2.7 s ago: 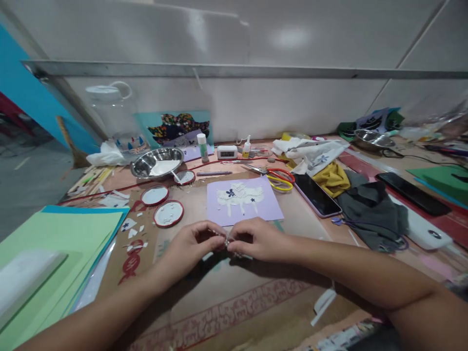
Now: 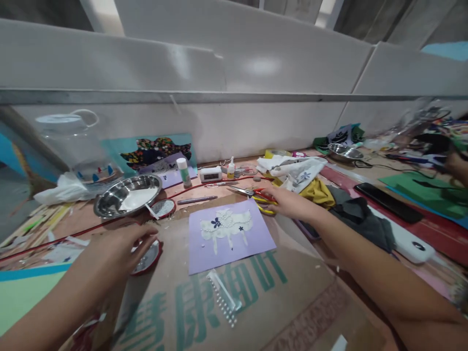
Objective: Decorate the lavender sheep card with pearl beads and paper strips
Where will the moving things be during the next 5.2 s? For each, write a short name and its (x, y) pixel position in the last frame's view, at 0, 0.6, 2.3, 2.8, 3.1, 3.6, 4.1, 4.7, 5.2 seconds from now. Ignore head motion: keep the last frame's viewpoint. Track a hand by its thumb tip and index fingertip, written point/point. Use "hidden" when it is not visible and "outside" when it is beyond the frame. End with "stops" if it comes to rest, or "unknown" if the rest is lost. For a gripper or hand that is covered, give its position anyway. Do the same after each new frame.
clear sheet of adhesive pearl beads: (224, 297) (224, 297) (224, 297) (224, 297) (224, 297) (216, 305) (213, 314) (212, 318) (214, 304)
red and yellow handled scissors: (259, 198) (281, 172) (262, 202) stops
wooden toothpick: hidden hidden hidden (219, 293) (221, 284) (223, 274) (220, 285) (224, 310) (219, 283)
left hand: (154, 235)/(157, 235) (152, 238)/(156, 239) (68, 203)/(57, 210) (215, 278)/(209, 285) (219, 276)/(217, 272) (216, 305)/(209, 275) (213, 314)/(215, 297) (222, 330)/(211, 292) (216, 327)/(216, 308)
right hand: (265, 203)/(253, 194) (286, 182)/(276, 165) (235, 252)/(224, 251) (216, 268)/(204, 261) (227, 253)/(228, 257) (226, 270)/(222, 274) (227, 282)/(224, 287) (227, 309)/(224, 310) (226, 277)/(223, 279)

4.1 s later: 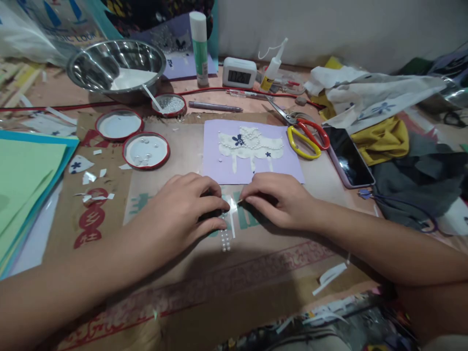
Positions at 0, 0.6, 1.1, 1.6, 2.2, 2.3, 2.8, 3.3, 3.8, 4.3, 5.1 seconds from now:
wooden toothpick: (239, 202) (242, 223) (237, 200) stops
left hand: (227, 223)/(229, 210) (233, 236)/(225, 206) (228, 232)/(229, 218) stops
right hand: (249, 201)/(242, 204) (247, 224)/(240, 223) (246, 196)/(241, 198) stops

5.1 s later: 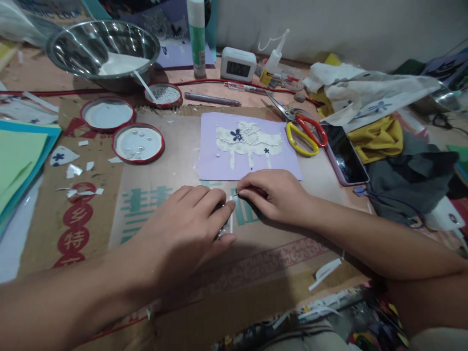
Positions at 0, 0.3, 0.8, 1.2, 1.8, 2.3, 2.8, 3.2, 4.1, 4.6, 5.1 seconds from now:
clear sheet of adhesive pearl beads: (227, 220) (227, 220) (225, 210) (224, 210) (216, 212) (208, 211) (223, 201) (233, 196) (230, 197) (237, 197) (239, 198)
wooden toothpick: (235, 195) (235, 196) (243, 182) (248, 192) (247, 206) hidden hidden hidden hidden hidden hidden
left hand: (226, 230)/(229, 211) (227, 229)/(230, 210) (228, 219)/(230, 184) (227, 223)/(235, 191) (221, 217)/(225, 191) (206, 201)/(212, 192) (214, 193)/(210, 194) (234, 178)/(234, 179) (229, 177)/(228, 168) (235, 182)/(231, 179) (239, 190)/(236, 189)
right hand: (241, 192)/(238, 193) (242, 190)/(239, 192) (254, 181)/(250, 187) (262, 174)/(251, 178) (255, 192)/(253, 198) (273, 256)/(268, 260) (248, 191)/(242, 187) (243, 195)/(241, 197) (248, 190)/(240, 197) (243, 195)/(245, 193) (244, 194)/(240, 194)

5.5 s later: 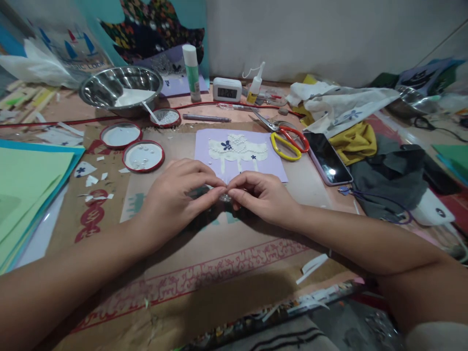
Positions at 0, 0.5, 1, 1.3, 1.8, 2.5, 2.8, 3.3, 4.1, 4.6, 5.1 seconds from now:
clear sheet of adhesive pearl beads: (225, 197) (224, 197) (222, 198) (221, 196) (214, 203) (212, 203) (213, 202) (214, 208) (220, 199) stops
wooden toothpick: hidden hidden hidden (246, 204) (233, 219) (230, 223) (230, 223) (226, 191) hidden hidden hidden
left hand: (223, 188)/(223, 189) (221, 188)/(222, 191) (221, 187)/(221, 190) (219, 188)/(217, 192) (212, 183)/(212, 185) (208, 177)/(206, 182) (210, 181)/(208, 186) (218, 189)/(216, 192) (218, 198)/(224, 171) (219, 197)/(224, 171) (119, 147)/(128, 152)
right hand: (229, 194)/(226, 194) (228, 194)/(226, 195) (226, 196)/(224, 195) (228, 208)/(223, 195) (229, 212)/(225, 215) (226, 219)/(225, 218) (222, 228)/(225, 219) (221, 195)/(220, 192) (230, 173)/(229, 175) (246, 262)/(248, 255) (240, 179)/(229, 178)

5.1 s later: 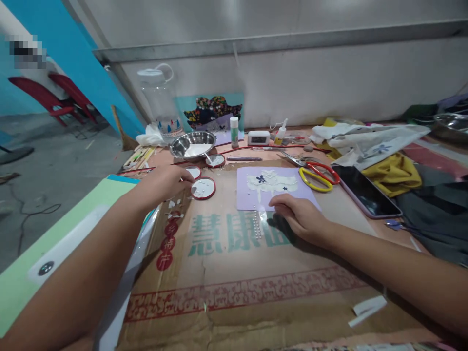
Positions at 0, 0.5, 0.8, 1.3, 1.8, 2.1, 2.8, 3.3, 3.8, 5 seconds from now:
red lid filled with small pearl beads: (215, 161) (215, 161) (215, 161) (219, 160) (233, 175) (235, 173) stops
left hand: (190, 182)/(193, 185) (198, 189)/(200, 194) (196, 183)/(199, 187) (215, 164)/(214, 169) (228, 179)/(226, 182) (244, 188)/(245, 188) (273, 208)/(270, 213) (274, 214)/(269, 218) (273, 216)/(272, 218) (271, 212)/(269, 217)
right hand: (276, 207)/(266, 206) (274, 209)/(265, 210) (273, 215)/(267, 217) (274, 221)/(270, 222) (272, 224)/(266, 225) (274, 217)/(266, 218) (271, 217)/(273, 215) stops

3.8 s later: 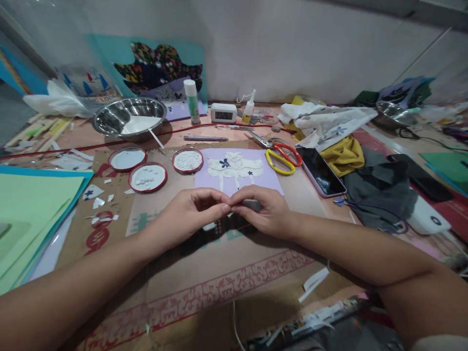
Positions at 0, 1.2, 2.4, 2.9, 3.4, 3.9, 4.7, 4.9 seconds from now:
right hand: (231, 208)/(228, 208) (233, 205)/(229, 207) (232, 208)/(229, 206) (231, 201)/(230, 201) (234, 200)/(231, 200) (233, 202)/(230, 202) (230, 205)/(228, 202) (232, 198)/(231, 195)

